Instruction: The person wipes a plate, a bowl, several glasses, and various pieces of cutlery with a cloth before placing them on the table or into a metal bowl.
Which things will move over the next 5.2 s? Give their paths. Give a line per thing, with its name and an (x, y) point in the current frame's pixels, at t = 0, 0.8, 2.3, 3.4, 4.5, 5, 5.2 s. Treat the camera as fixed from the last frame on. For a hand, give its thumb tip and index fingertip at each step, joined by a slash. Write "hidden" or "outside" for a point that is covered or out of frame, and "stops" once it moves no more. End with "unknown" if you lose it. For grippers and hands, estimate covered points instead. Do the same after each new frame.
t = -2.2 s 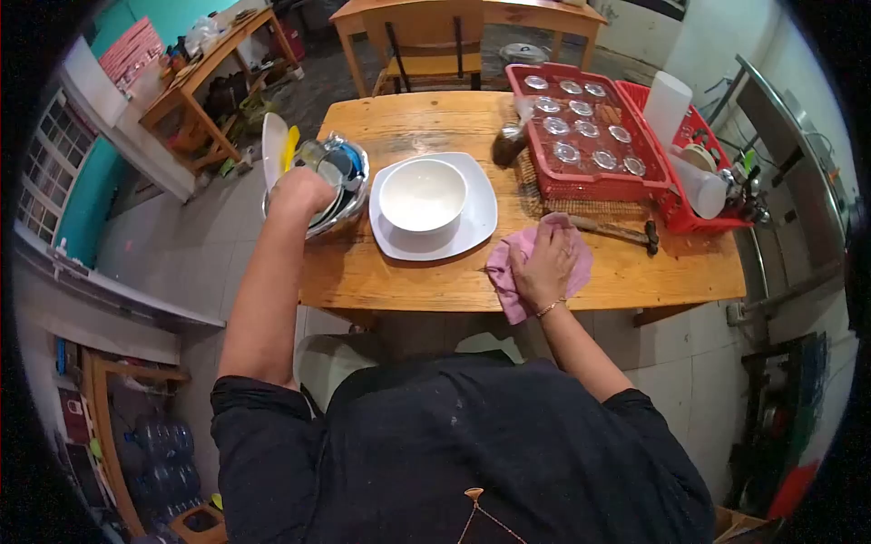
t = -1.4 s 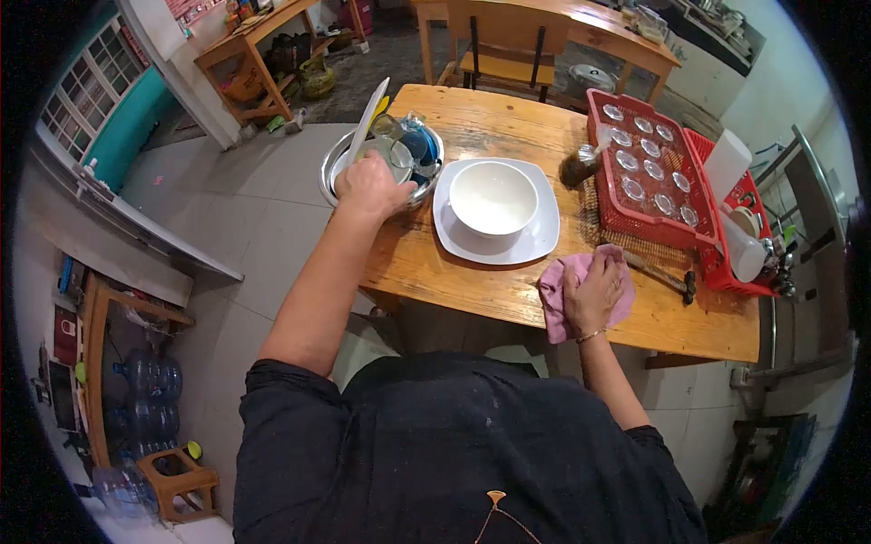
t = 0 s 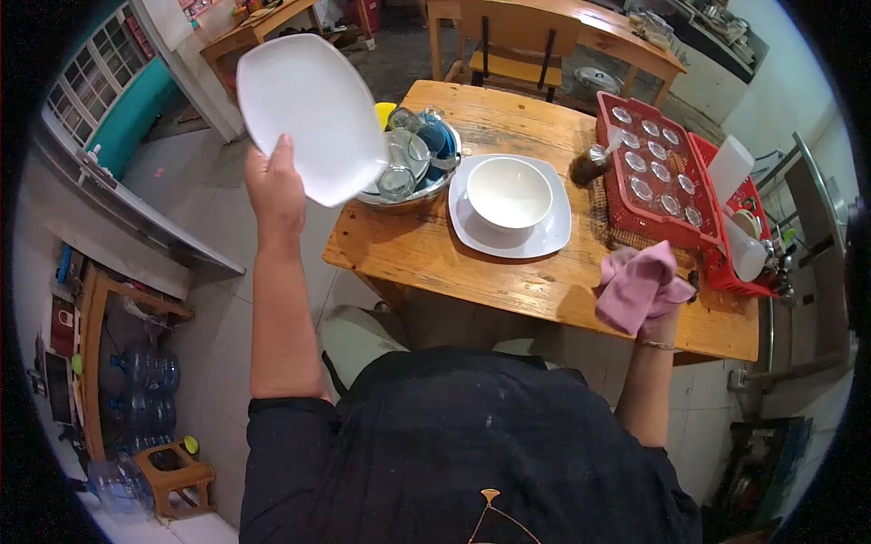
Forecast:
small white oblong plate: (312, 120) (531, 233) (502, 262) (477, 220) (513, 234) (495, 207) (507, 233)
pink cloth: (641, 286) (570, 215) (487, 176) (499, 228) (581, 284) (599, 231) (560, 218)
left hand: (283, 131)/(289, 116) (502, 214)/(510, 212) (457, 229)/(468, 222) (426, 200)/(434, 207) (447, 183)/(472, 206) (459, 245)/(453, 193) (493, 268)/(490, 229)
right hand: (630, 267)/(617, 267) (536, 207)/(552, 202) (466, 198)/(483, 143) (505, 225)/(518, 194) (575, 280)/(579, 267) (595, 197)/(592, 216) (526, 248)/(543, 199)

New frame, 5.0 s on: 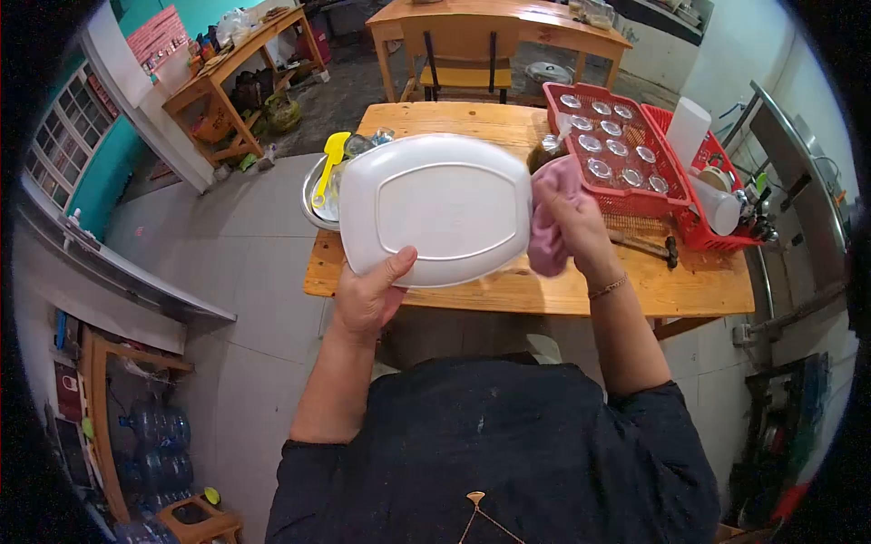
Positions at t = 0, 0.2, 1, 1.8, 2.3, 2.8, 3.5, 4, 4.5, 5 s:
small white oblong plate: (435, 209) (455, 234) (510, 236) (467, 264) (600, 262) (605, 266) stops
pink cloth: (553, 215) (498, 207) (454, 208) (519, 247) (629, 290) (617, 312) (611, 258) (522, 175) (526, 182) (463, 217)
white bowl: (472, 194) (472, 194) (472, 194) (472, 194) (472, 194) (472, 194) (478, 192) (470, 174) (488, 170) (489, 198)
left hand: (411, 252)/(401, 206) (454, 270)/(446, 234) (429, 219)/(447, 192) (422, 256)/(426, 228) (462, 275)/(457, 254) (434, 222)/(424, 230) (447, 195)/(444, 176) (451, 180)/(455, 139) (458, 169)/(441, 144) (454, 186)/(450, 172)
right hand: (542, 182)/(543, 202) (471, 242)/(479, 193) (433, 242)/(435, 185) (509, 242)/(508, 223) (617, 292)/(625, 277) (614, 316)/(614, 293) (640, 213)/(621, 216) (531, 161)/(533, 146) (564, 142)/(535, 142) (462, 205)/(464, 193)

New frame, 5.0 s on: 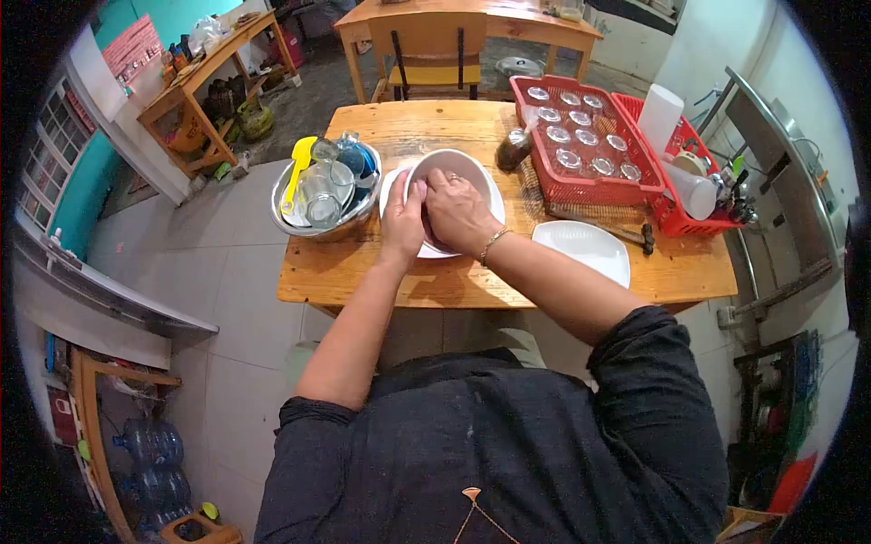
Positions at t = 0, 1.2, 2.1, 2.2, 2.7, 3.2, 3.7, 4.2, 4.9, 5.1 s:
pink cloth: (427, 215) (447, 256) (449, 265) (447, 265) (434, 300) (432, 325) (515, 230) (452, 252) (481, 188) (469, 306)
white bowl: (450, 194) (445, 208) (455, 204) (458, 207) (468, 250) (449, 268) (457, 264) (442, 277) (449, 252) (455, 207)
left hand: (417, 184)/(414, 171) (423, 206)/(416, 188) (438, 216)/(421, 190) (445, 222)/(424, 185) (439, 246)/(444, 213) (422, 261)/(441, 237) (387, 235)/(441, 226) (416, 229)/(433, 219) (470, 251)/(465, 240) (493, 235)/(486, 223)
right hand: (425, 203)/(428, 191) (436, 229)/(432, 241) (457, 268)/(459, 254) (445, 273)/(447, 258) (449, 312)/(449, 294) (467, 325)/(460, 311) (506, 238)/(494, 231) (474, 255)/(469, 227) (486, 180)/(464, 190) (472, 237)/(445, 240)

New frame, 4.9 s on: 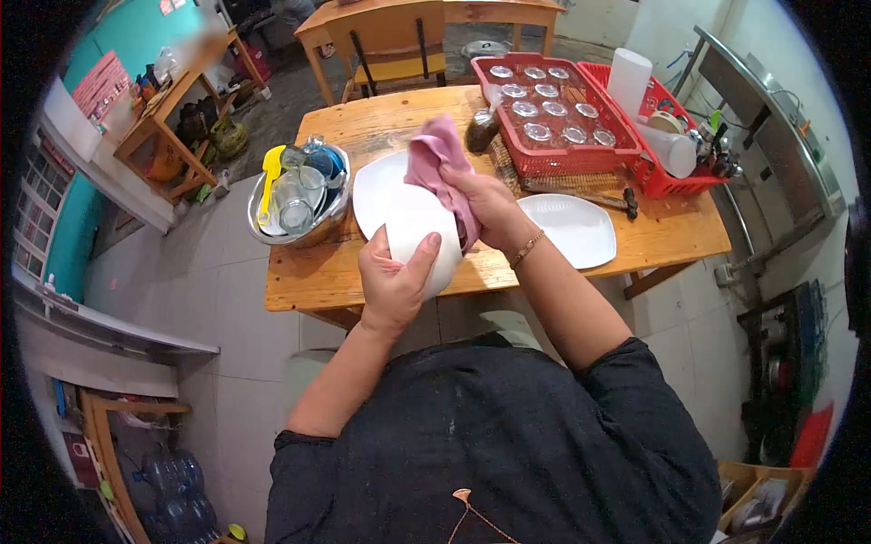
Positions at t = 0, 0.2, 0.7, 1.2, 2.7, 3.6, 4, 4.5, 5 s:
small white oblong plate: (569, 230) (569, 230) (569, 230) (565, 228) (522, 231) stops
pink cloth: (444, 171) (450, 292) (596, 227) (667, 273) (689, 242) (380, 195) (400, 157) (401, 198) (427, 137)
white bowl: (415, 239) (415, 193) (527, 235) (635, 241) (619, 220) stops
large white square plate: (395, 193) (395, 193) (395, 193) (395, 193) (416, 196) (412, 199) (414, 201) (407, 197) (419, 156)
left hand: (436, 235)/(429, 224) (458, 215)/(448, 205) (535, 296)/(533, 291) (550, 276)/(560, 245) (377, 219)/(356, 217) (374, 222)/(361, 224) (371, 221)/(362, 221) (367, 221)/(359, 222) (390, 157)/(388, 145)
right hand: (447, 163)/(428, 175) (443, 222)/(418, 229) (577, 234)/(569, 235) (658, 259)/(655, 249) (711, 236)/(693, 216) (393, 208)/(390, 189) (398, 152)/(400, 152) (410, 194)/(409, 188) (432, 133)/(431, 130)

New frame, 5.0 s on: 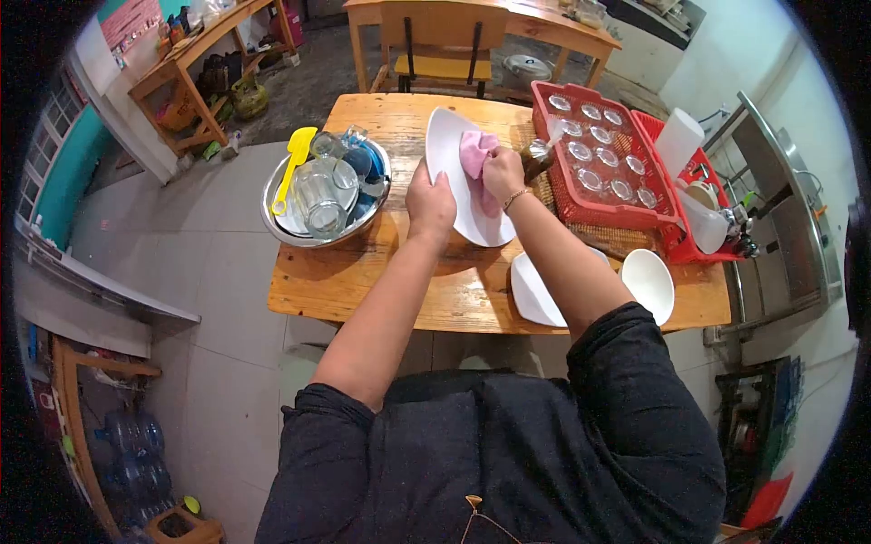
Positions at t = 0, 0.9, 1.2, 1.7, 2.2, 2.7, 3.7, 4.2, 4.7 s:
pink cloth: (478, 158) (400, 260) (368, 190) (374, 260) (412, 306) (553, 243) (383, 274) (509, 202) (528, 274)
large white square plate: (468, 178) (382, 208) (452, 263) (405, 223) (369, 256) (390, 297) (393, 246) (426, 300) (389, 328)
left hand: (440, 174)/(439, 159) (303, 209)/(319, 194) (368, 233)/(380, 215) (318, 231)/(336, 213) (302, 248)/(307, 230) (316, 338)/(309, 257) (361, 259)/(355, 240) (364, 319)/(349, 251) (317, 375)/(304, 322)
right hand: (484, 155)/(482, 151) (426, 261)/(409, 224) (389, 228)/(357, 180) (391, 257)/(401, 239) (450, 318)/(444, 298) (527, 203)/(510, 201) (401, 302)/(405, 278) (514, 219)/(509, 180) (521, 264)/(524, 242)

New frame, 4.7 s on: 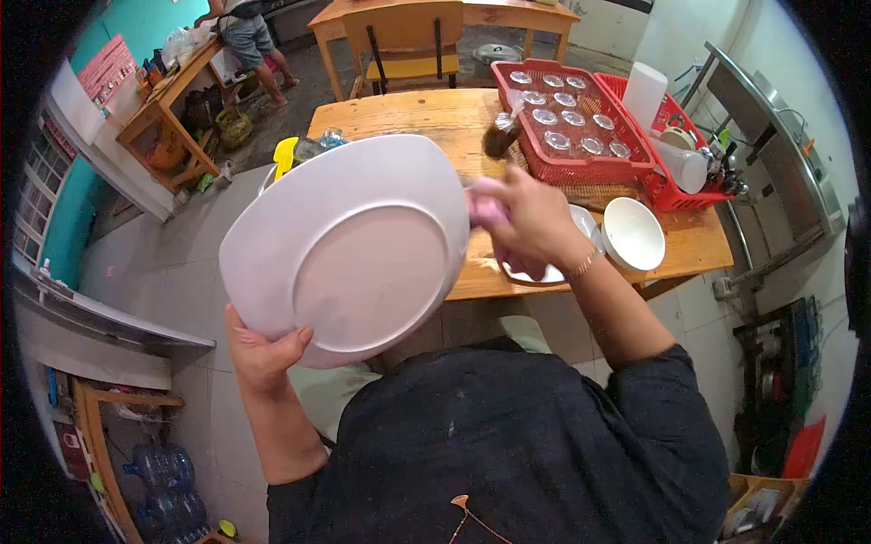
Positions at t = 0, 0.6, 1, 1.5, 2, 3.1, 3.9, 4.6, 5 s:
small white oblong plate: (553, 250) (552, 241) (534, 272) (559, 274) (519, 269) (497, 249) stops
pink cloth: (498, 223) (553, 300) (559, 318) (613, 331) (547, 316) (540, 289) (498, 300) (515, 306) (519, 302)
large white square plate: (348, 250) (448, 252) (403, 269) (430, 271) (490, 267) (495, 245) stops
metal bowl of dishes: (288, 166) (288, 166) (288, 166) (288, 166) (288, 166) (293, 193) (321, 220) (331, 227) (331, 227)
clear drinking glass: (304, 197) (304, 197) (304, 197) (304, 197) (304, 197) (304, 197) (319, 224) (320, 223) (295, 222)
left hand: (305, 327)/(291, 281) (422, 316)/(449, 286) (395, 324)/(416, 300) (437, 322)/(453, 310) (445, 291)/(446, 278) (352, 223)/(346, 206) (355, 278)/(357, 258) (328, 250)/(296, 222) (287, 241)/(267, 212)
right hand: (488, 214)/(489, 195) (551, 303)/(565, 251) (551, 318)/(565, 294) (608, 321)/(621, 292) (541, 311)/(553, 288) (561, 266)/(541, 257) (515, 281)/(497, 264) (534, 289)/(515, 275) (536, 277)/(521, 263)

